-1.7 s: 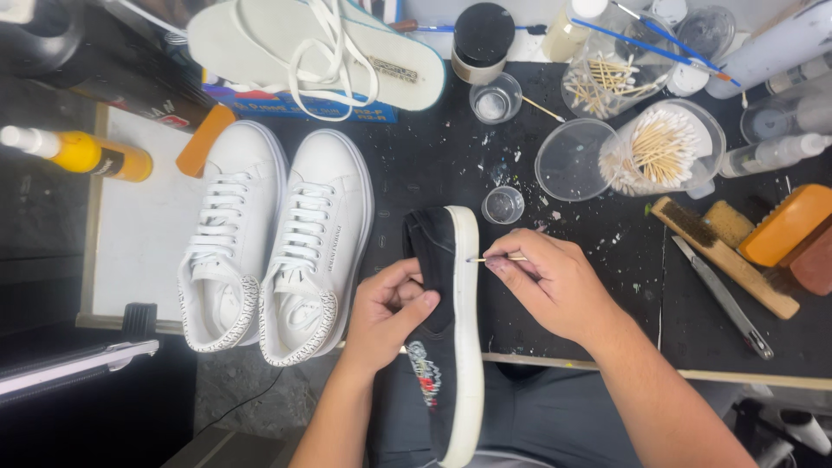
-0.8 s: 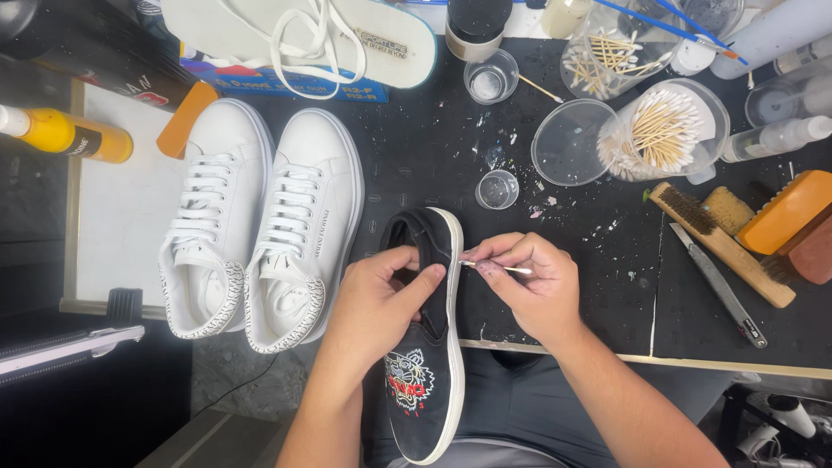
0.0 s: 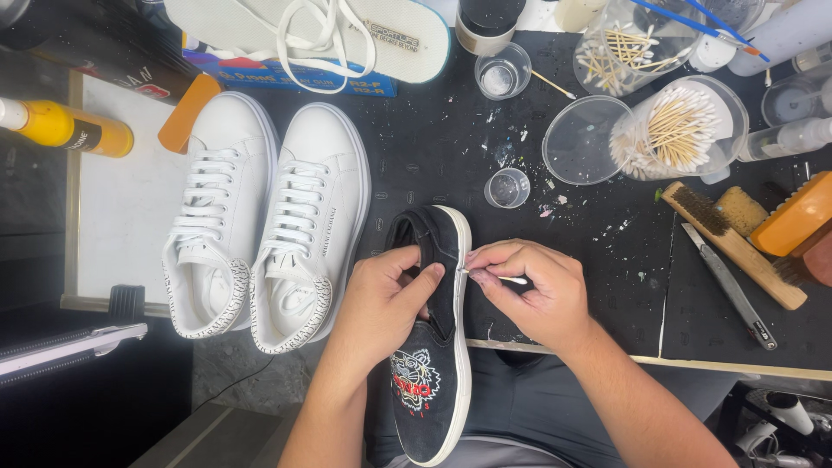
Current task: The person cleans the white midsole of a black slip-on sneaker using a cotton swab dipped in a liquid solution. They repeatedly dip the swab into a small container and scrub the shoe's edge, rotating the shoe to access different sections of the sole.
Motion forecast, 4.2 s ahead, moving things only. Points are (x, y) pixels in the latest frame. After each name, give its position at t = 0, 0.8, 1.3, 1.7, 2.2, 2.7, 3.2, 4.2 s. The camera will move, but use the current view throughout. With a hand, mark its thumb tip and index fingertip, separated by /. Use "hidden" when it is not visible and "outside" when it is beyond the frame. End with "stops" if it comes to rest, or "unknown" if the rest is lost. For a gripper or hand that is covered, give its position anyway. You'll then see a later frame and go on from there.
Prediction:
wooden cotton swab: (494, 276) (492, 275) (497, 273) (495, 246) (492, 248) (494, 253) (492, 279) (498, 282)
left hand: (441, 268)/(426, 288) (441, 266)/(428, 287) (440, 267)/(429, 286) (440, 268)/(427, 287) (441, 270)/(432, 286) (442, 269)/(433, 284) (440, 270)/(441, 277) (437, 269)/(432, 284)
right hand: (475, 273)/(500, 274) (473, 275)/(493, 276) (482, 268)/(500, 270) (480, 244)/(492, 244) (476, 245)/(493, 245) (477, 248)/(494, 251) (472, 274)/(488, 274) (480, 279)/(499, 275)

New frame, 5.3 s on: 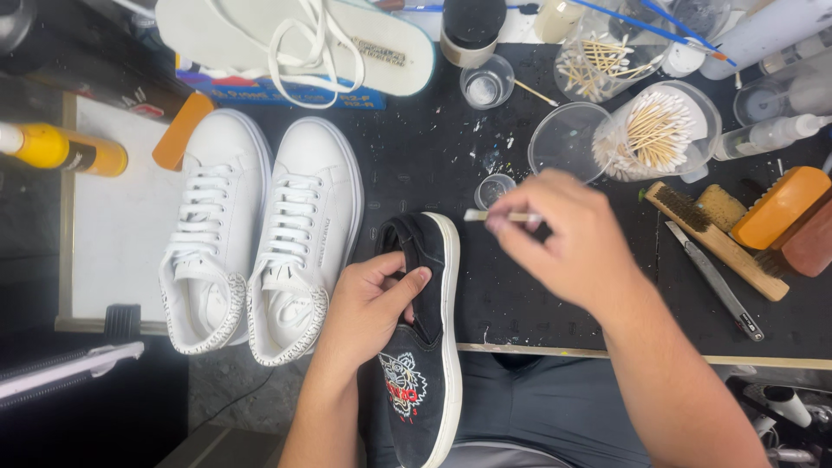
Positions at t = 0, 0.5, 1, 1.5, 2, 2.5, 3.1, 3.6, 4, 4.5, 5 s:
black slip-on sneaker with tiger embroidery: (420, 338) (423, 339) (424, 339) (433, 318) (419, 315) (447, 317) (561, 273) (395, 295) (406, 252) (488, 289) (527, 293)
wooden cotton swab: (502, 216) (476, 270) (476, 276) (491, 287) (483, 318) (518, 271) (628, 315) (600, 280) (618, 246) (615, 232) (684, 236)
left hand: (426, 273)/(427, 281) (430, 270)/(425, 286) (429, 271)/(422, 288) (420, 257)/(430, 256) (395, 236)/(405, 239) (462, 341)/(445, 260) (560, 435)/(553, 282) (292, 446)/(313, 254) (221, 341)/(276, 218) (306, 311)/(393, 250) (368, 271)/(418, 249)
right hand: (494, 230)/(499, 217) (474, 278)/(475, 267) (472, 282)/(473, 271) (485, 294)/(487, 285) (472, 318)/(471, 313) (528, 278)/(520, 274) (639, 306)/(622, 313) (609, 290)/(601, 285) (616, 255)/(627, 238) (625, 244)/(635, 232) (691, 241)/(710, 238)

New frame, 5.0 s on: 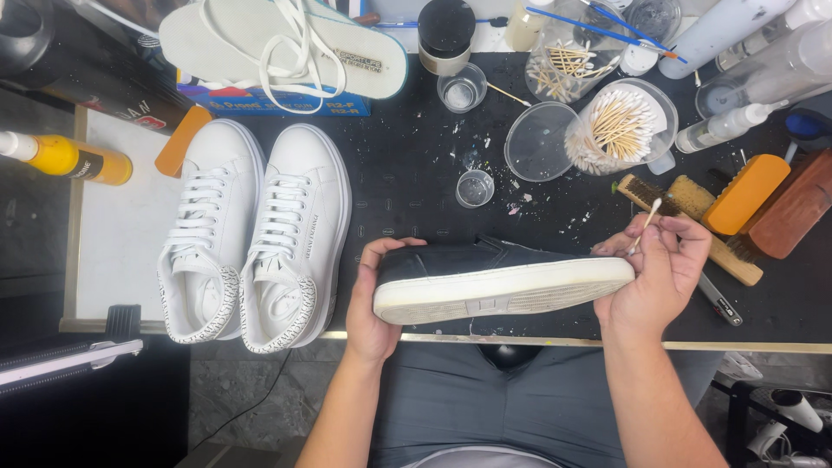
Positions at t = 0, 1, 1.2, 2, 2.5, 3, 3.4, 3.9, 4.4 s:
black slip-on sneaker with tiger embroidery: (501, 282) (493, 286) (497, 288) (379, 337) (374, 239) (393, 220) (393, 231) stops
wooden cotton swab: (645, 226) (631, 229) (632, 230) (568, 212) hidden hidden hidden hidden hidden
small clear plastic cup of solution: (474, 189) (474, 189) (474, 189) (474, 189) (474, 189) (474, 189) (474, 189) (486, 152) (492, 148)
left hand: (353, 266)/(402, 247) (405, 270)/(406, 270) (416, 265)/(431, 265) (316, 417)/(312, 397) (411, 343)/(372, 291) (438, 310)/(404, 268) (510, 235)/(481, 182) (493, 174)/(462, 115) (520, 253)/(478, 191)
right hand: (651, 230)/(667, 227) (623, 236)/(642, 230) (624, 239)/(640, 229) (568, 222)/(576, 204) (592, 69)/(589, 54) (610, 145)/(623, 134) (636, 130)/(631, 129) (584, 170)/(593, 157) (494, 152)/(497, 152)

